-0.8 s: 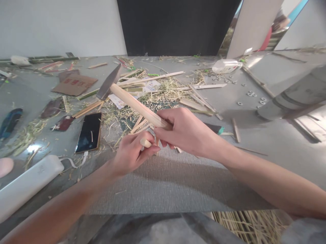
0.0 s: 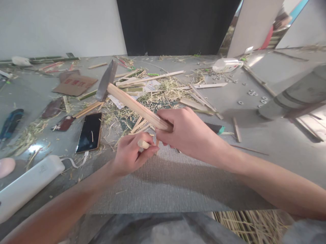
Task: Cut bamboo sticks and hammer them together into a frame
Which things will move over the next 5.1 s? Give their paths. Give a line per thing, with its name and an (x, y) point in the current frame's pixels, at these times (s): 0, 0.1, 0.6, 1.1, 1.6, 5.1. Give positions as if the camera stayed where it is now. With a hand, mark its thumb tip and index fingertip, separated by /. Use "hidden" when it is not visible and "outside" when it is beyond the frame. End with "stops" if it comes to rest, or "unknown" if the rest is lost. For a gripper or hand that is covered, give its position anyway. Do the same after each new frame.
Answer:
thick pointed bamboo stick: (145, 144) (146, 144) (147, 141) (148, 142) (151, 138) (148, 142)
left hand: (157, 146)/(155, 148) (158, 145)/(156, 147) (156, 142)/(154, 147) (158, 143)/(153, 148) (157, 139)/(155, 147) (156, 143)/(148, 157)

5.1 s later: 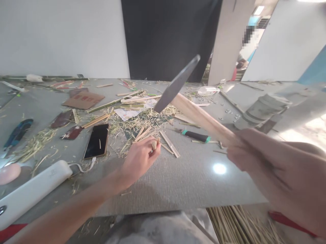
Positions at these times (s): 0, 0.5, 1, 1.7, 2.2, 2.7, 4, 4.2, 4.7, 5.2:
wooden-handled hammer: hidden (210, 112) (203, 121) (186, 145) (189, 140) (191, 136) (167, 126) (176, 132) stops
left hand: (160, 146)/(154, 157) (160, 145)/(154, 157) (158, 144)/(154, 155) (159, 145)/(154, 157) (159, 145)/(155, 157) (159, 145)/(154, 158) (156, 134)/(153, 146) (162, 140)/(157, 148) (156, 138)/(152, 152) (154, 135)/(147, 150)

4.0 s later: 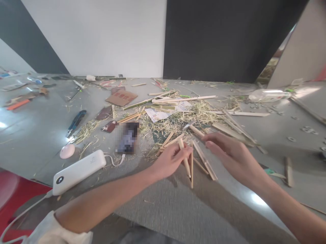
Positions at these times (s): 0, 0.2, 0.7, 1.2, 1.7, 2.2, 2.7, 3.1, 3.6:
wooden-handled hammer: (202, 136) (213, 145) stops
thick pointed bamboo stick: (185, 158) (189, 160) hidden hidden hidden hidden hidden hidden (177, 147)
thin flat bamboo strip: (192, 168) (196, 167) (194, 165) (195, 169) (203, 171) (208, 174) (212, 178) (212, 180) (208, 152)
left hand: (193, 148)/(186, 161) (201, 158)/(192, 166) (196, 156)/(188, 171) (193, 151)/(180, 165) (188, 150)/(176, 165) (187, 150)/(177, 166) (189, 151)/(177, 167) (186, 147)/(177, 163) (190, 151)/(181, 154)
right hand: (206, 143)/(202, 144) (198, 144)/(195, 148) (199, 158)/(199, 162) (199, 160)/(198, 170) (212, 164)/(214, 175) (229, 169)/(227, 181) (231, 179)/(237, 188) (229, 184)/(228, 192) (228, 158)/(228, 165)

